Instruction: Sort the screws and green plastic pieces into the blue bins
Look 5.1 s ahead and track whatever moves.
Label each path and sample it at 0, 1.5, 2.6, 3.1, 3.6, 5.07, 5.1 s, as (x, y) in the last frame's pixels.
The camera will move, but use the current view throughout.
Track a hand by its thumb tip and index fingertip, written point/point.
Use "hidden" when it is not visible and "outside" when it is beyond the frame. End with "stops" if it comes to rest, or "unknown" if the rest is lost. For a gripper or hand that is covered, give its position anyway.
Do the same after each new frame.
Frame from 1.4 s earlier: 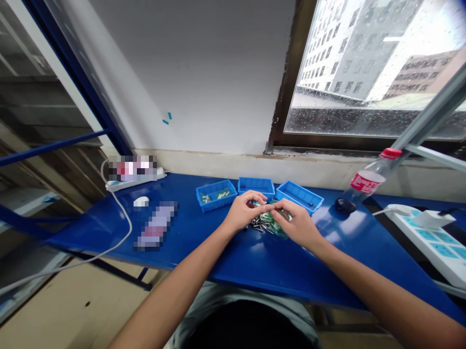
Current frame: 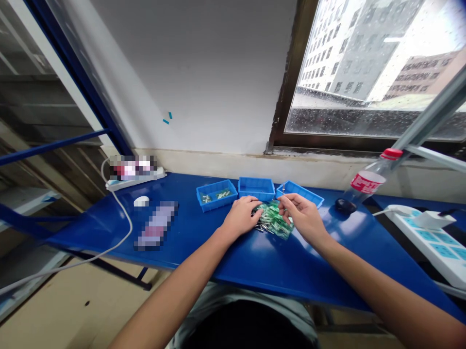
left hand: (263, 211)/(265, 206) (244, 198)/(248, 200) (274, 209)/(274, 196) (270, 205)/(268, 193) (269, 212)/(277, 201) (267, 203)/(268, 197) (267, 203)/(268, 197)
right hand: (283, 199)/(280, 203) (283, 191)/(281, 196) (282, 202)/(282, 197) (275, 209)/(275, 196) (281, 201)/(278, 190) (276, 205)/(277, 196) (277, 205)/(278, 194)

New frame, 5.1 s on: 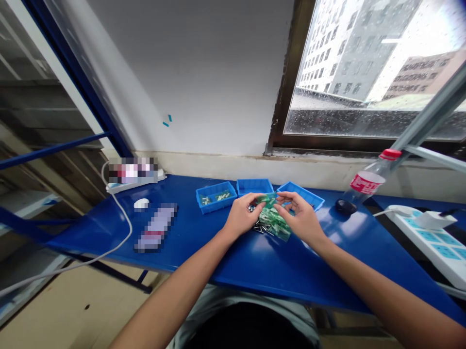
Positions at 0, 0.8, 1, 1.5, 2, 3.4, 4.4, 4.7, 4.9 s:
small green plastic bag: (268, 201) (268, 202) (269, 204) (269, 206) (267, 206) (227, 194) (223, 196) stops
left hand: (266, 204)/(268, 198) (265, 203)/(269, 197) (269, 207)/(271, 195) (274, 215)/(273, 201) (270, 209)/(272, 200) (226, 195)/(227, 196) (256, 203)/(259, 206) (259, 206)/(261, 210) (261, 207)/(263, 212)
right hand: (276, 206)/(278, 195) (275, 208)/(274, 201) (275, 208)/(276, 199) (275, 209)/(274, 203) (274, 210)/(274, 204) (271, 214)/(270, 215) (263, 233)/(258, 237) stops

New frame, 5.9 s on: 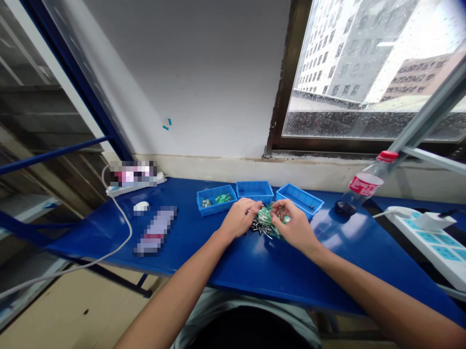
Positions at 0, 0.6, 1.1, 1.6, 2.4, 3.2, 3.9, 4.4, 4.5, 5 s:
left hand: (261, 205)/(265, 211) (264, 209)/(266, 202) (268, 213)/(271, 209) (272, 217)/(276, 205) (269, 222)/(271, 196) (269, 212)/(269, 202) (264, 205)/(266, 205) (264, 208)/(264, 196) (265, 211)/(264, 192) (267, 214)/(268, 200)

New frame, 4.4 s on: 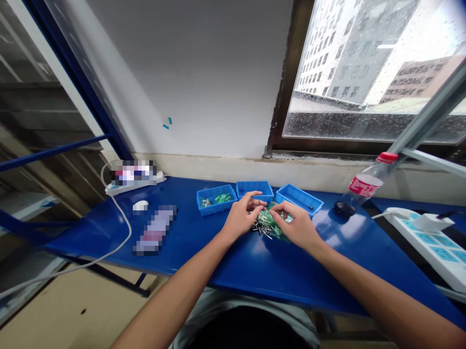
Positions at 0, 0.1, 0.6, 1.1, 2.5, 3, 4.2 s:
left hand: (263, 209)/(264, 196) (265, 211)/(264, 192) (267, 214)/(268, 200) (268, 212)/(269, 206) (267, 222)/(268, 217) (268, 215)/(269, 199) (270, 224)/(275, 208)
right hand: (273, 212)/(272, 216) (273, 212)/(272, 214) (272, 213)/(271, 215) (273, 209)/(273, 211) (273, 217)/(270, 215) (276, 209)/(276, 208) (276, 207)/(271, 199)

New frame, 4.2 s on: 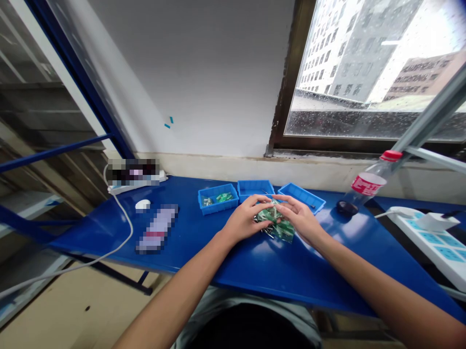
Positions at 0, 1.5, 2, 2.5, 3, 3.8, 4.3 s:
left hand: (272, 223)/(276, 207) (271, 214)/(272, 205) (268, 209)/(266, 195) (266, 209)/(270, 203) (265, 210)/(265, 204) (235, 197)/(240, 193) (236, 195)/(235, 198)
right hand: (278, 206)/(273, 198) (273, 211)/(273, 205) (275, 210)/(277, 207) (276, 209)/(277, 201) (276, 208)/(279, 206) (271, 218)/(268, 212) (260, 241)/(247, 236)

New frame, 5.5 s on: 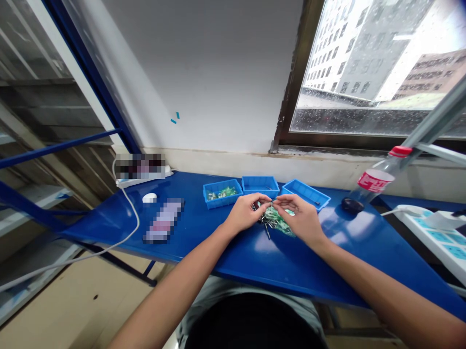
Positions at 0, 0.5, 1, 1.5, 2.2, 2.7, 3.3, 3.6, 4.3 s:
silver screw: (272, 202) (272, 201) (270, 202) (273, 202) (269, 202) (273, 202) (275, 200) (296, 185) (295, 185)
left hand: (270, 206)/(272, 204) (271, 205)/(272, 203) (270, 203)/(272, 197) (274, 207)/(274, 198) (272, 203)/(262, 203) (274, 206)/(276, 204) (273, 206)/(275, 200) (271, 216)/(272, 208) (270, 214)/(272, 209)
right hand: (275, 207)/(278, 201) (273, 207)/(275, 201) (275, 205)/(275, 206) (274, 207)/(272, 208) (272, 209)/(271, 212) (273, 208)/(268, 210) (274, 205)/(274, 207) (291, 191)/(286, 197) (290, 191)/(287, 198)

